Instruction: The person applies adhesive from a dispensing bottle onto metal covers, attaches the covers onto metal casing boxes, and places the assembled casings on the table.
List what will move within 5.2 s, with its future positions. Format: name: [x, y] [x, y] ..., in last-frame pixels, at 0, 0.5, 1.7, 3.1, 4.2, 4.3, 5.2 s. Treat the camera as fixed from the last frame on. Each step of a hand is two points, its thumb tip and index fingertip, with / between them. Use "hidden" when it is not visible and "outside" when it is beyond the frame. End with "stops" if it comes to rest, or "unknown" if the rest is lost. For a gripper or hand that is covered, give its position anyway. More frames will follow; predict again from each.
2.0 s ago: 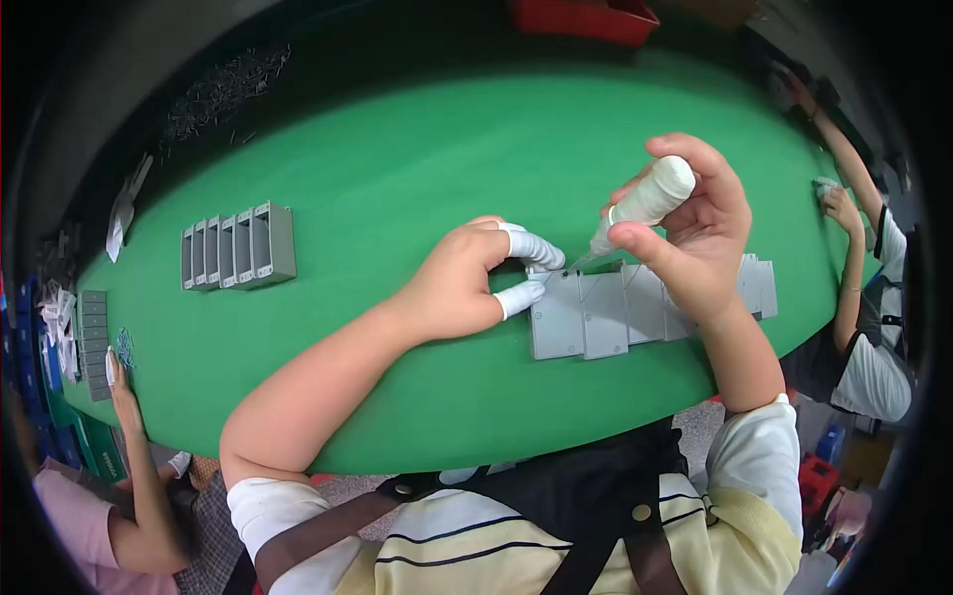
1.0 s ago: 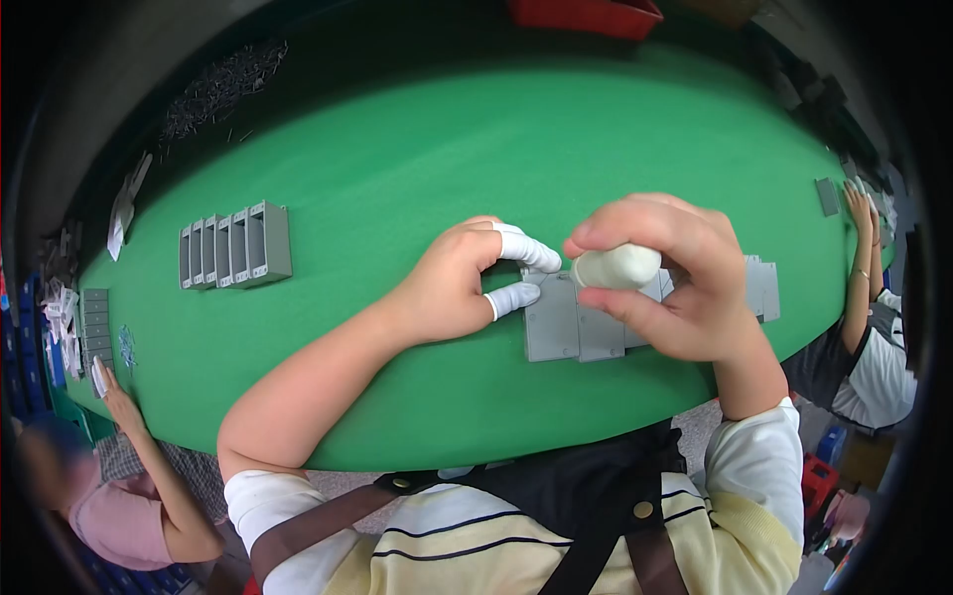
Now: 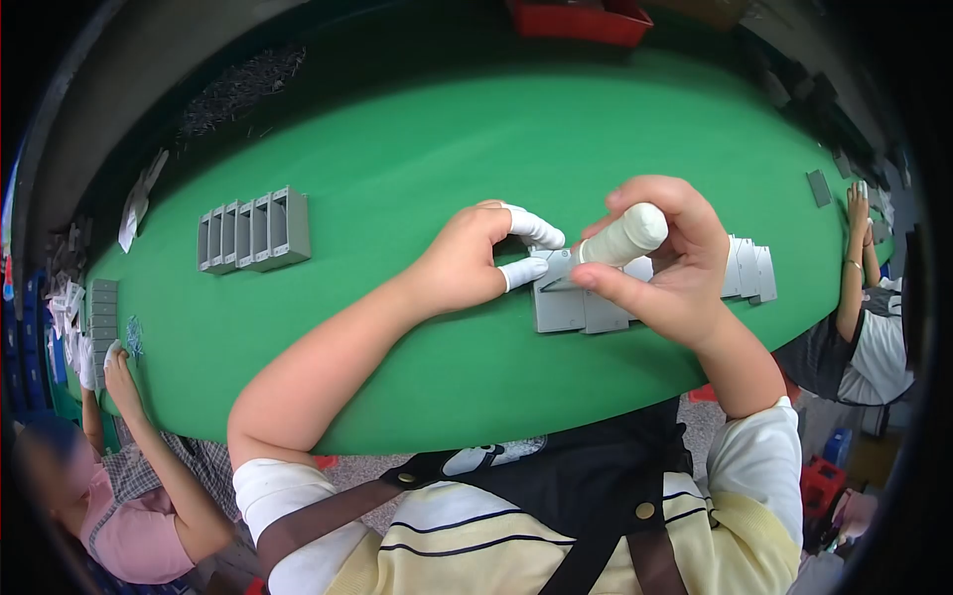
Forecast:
white tape-wrapped needle-tip applicator: [615, 242] [590, 283] [641, 298] [673, 213] [674, 197] [676, 201] [664, 260]
right hand: [580, 277]/[600, 203] [560, 320]/[545, 257] [600, 313]/[622, 260] [648, 244]/[652, 181] [631, 235]/[654, 174] [633, 232]/[658, 174] [619, 302]/[638, 228]

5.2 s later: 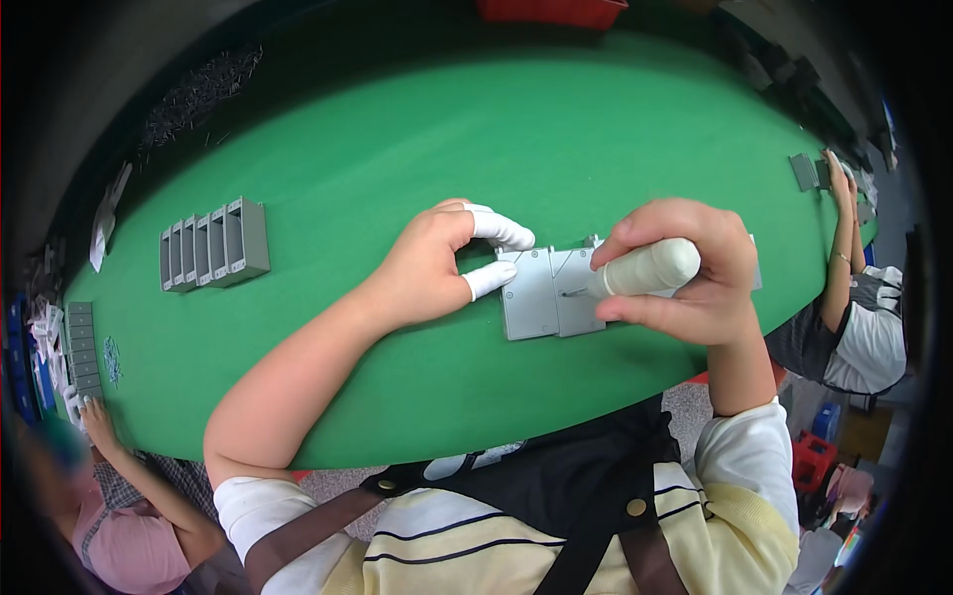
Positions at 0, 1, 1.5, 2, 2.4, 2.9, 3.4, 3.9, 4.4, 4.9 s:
white tape-wrapped needle-tip applicator: [643, 269] [642, 273] [720, 278] [686, 304] [698, 351] [674, 299] [699, 265] [714, 202] [700, 249] [697, 199]
right hand: [594, 314]/[614, 236] [594, 311]/[633, 226] [654, 311]/[714, 228] [638, 340]/[673, 272] [651, 360]/[638, 335] [633, 344]/[647, 276] [667, 290]/[710, 205] [692, 215]/[724, 151] [669, 261]/[699, 212] [668, 220]/[688, 162]

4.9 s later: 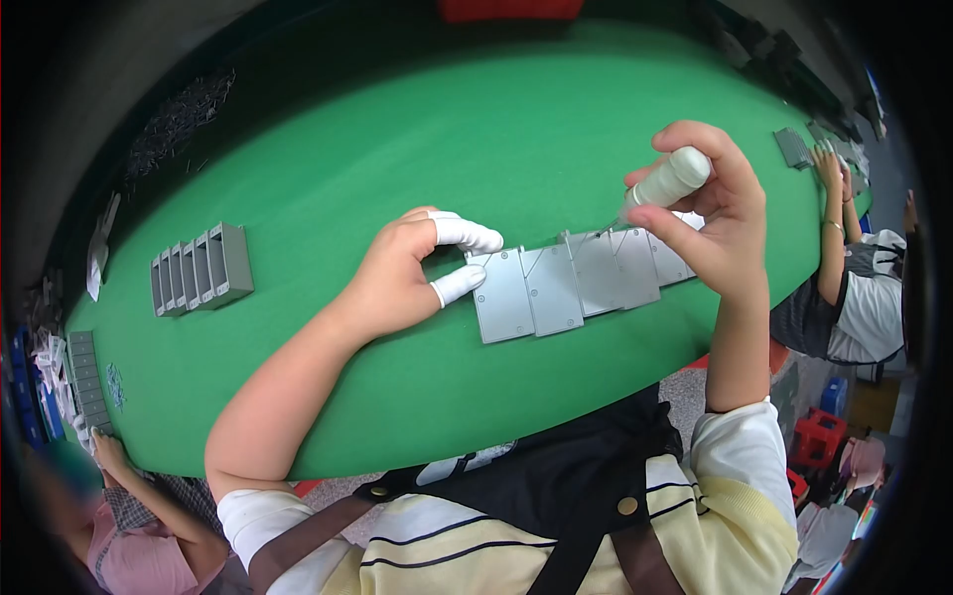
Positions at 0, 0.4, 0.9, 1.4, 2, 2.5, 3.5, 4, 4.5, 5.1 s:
white tape-wrapped needle-tip applicator: [664, 183] [677, 187] [676, 241] [654, 251] [712, 256] [710, 276] [738, 216] [730, 199] [723, 202] [710, 187]
right hand: [635, 208]/[650, 145] [638, 212]/[664, 150] [636, 267]/[679, 196] [614, 280]/[637, 217] [658, 271]/[711, 212] [668, 292]/[714, 240] [709, 225]/[738, 181] [702, 202]/[729, 163] [692, 203]/[723, 170] [679, 206]/[696, 162]

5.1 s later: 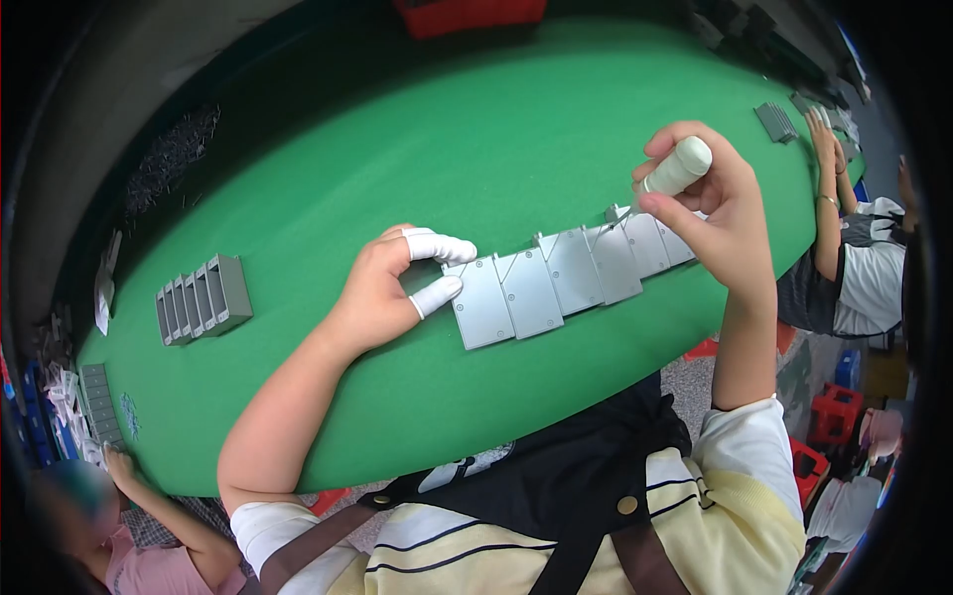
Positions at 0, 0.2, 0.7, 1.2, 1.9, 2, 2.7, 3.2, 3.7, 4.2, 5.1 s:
white tape-wrapped needle-tip applicator: [672, 173] [672, 180] [717, 191] [681, 214] [673, 218] [680, 222] [726, 249] [720, 253] [701, 301] [700, 276] [721, 165]
right hand: [641, 197]/[654, 150] [639, 204]/[656, 169] [673, 189]/[718, 154] [637, 221]/[682, 175] [629, 245]/[655, 190] [627, 242]/[661, 196] [688, 257]/[722, 205] [678, 262]/[712, 217] [653, 303]/[686, 267] [664, 299]/[675, 245] [689, 174]/[717, 129]

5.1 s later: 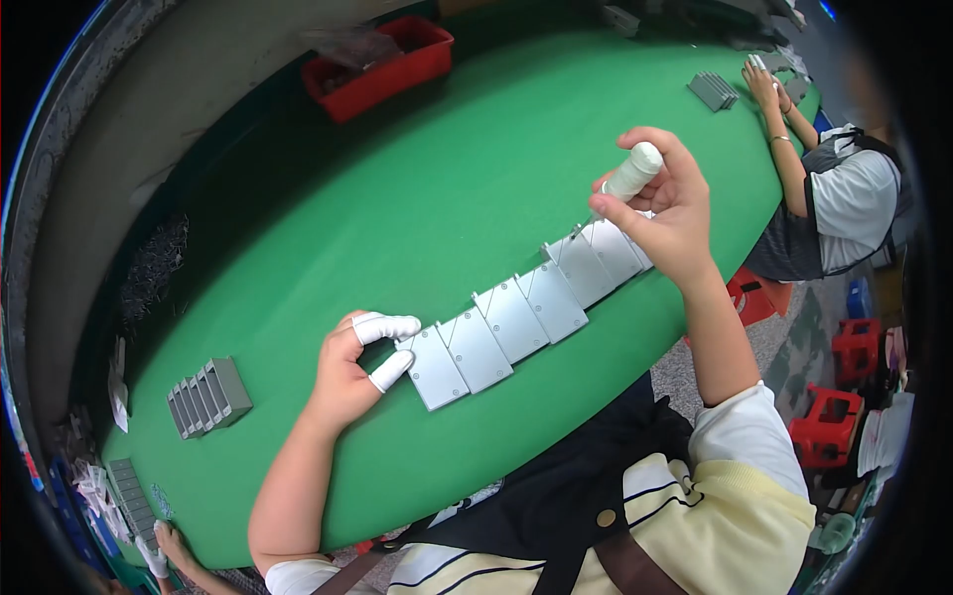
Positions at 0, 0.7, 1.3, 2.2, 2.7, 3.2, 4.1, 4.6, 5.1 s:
white tape-wrapped needle-tip applicator: [627, 177] [614, 178] [625, 221] [674, 228] [664, 254] [660, 259] [663, 255] [689, 191] [663, 158]
right hand: [595, 198]/[614, 140] [579, 206]/[596, 153] [590, 249]/[610, 181] [630, 251]/[660, 184] [628, 276]/[643, 213] [630, 293]/[634, 229] [632, 300]/[640, 241] [646, 216]/[681, 147] [628, 172]/[657, 123]

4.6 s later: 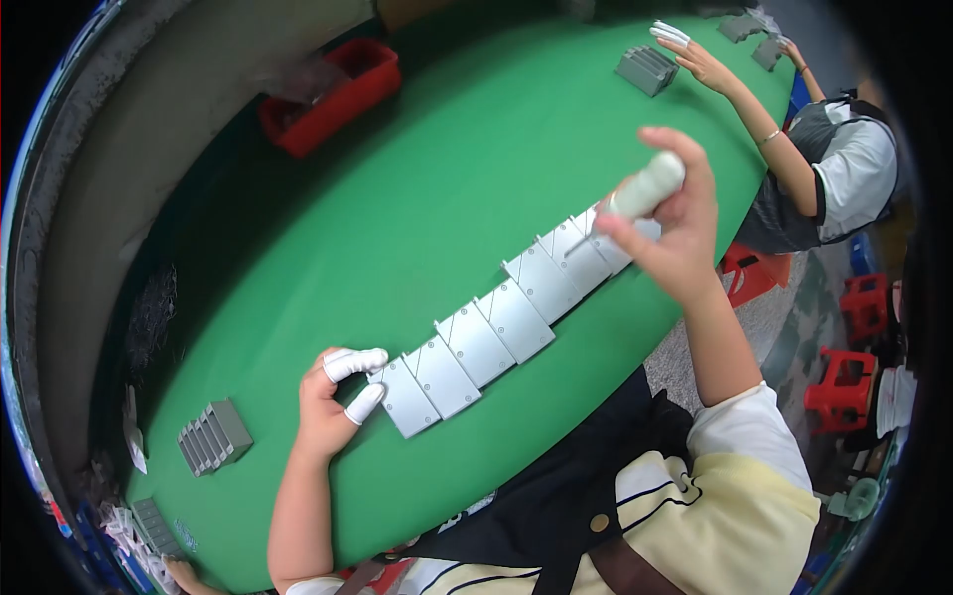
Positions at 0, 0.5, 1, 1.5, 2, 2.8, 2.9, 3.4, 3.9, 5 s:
white tape-wrapped needle-tip applicator: [642, 190] [612, 155] [599, 152] [580, 176] [635, 199] [605, 217] [598, 215] [585, 223] [589, 202] [681, 210]
row of grey metal casings with covers: [499, 329] [499, 329] [499, 329] [499, 329] [499, 329] [499, 329] [499, 329] [499, 329] [499, 329] [543, 291]
left hand: [380, 387]/[380, 361] [380, 388]/[380, 359] [380, 387]/[380, 360] [382, 388]/[378, 359] [380, 388]/[377, 360] [381, 389]/[379, 360] [381, 388]/[379, 360] [379, 389]/[379, 360] [380, 389]/[377, 360] [552, 312]/[569, 250]
right hand: [595, 225]/[626, 142] [574, 177]/[602, 116] [567, 181]/[585, 116] [558, 194]/[579, 136] [593, 215]/[633, 146] [568, 236]/[594, 170] [565, 242]/[583, 172] [560, 254]/[572, 182] [568, 239]/[564, 169] [655, 234]/[672, 165]

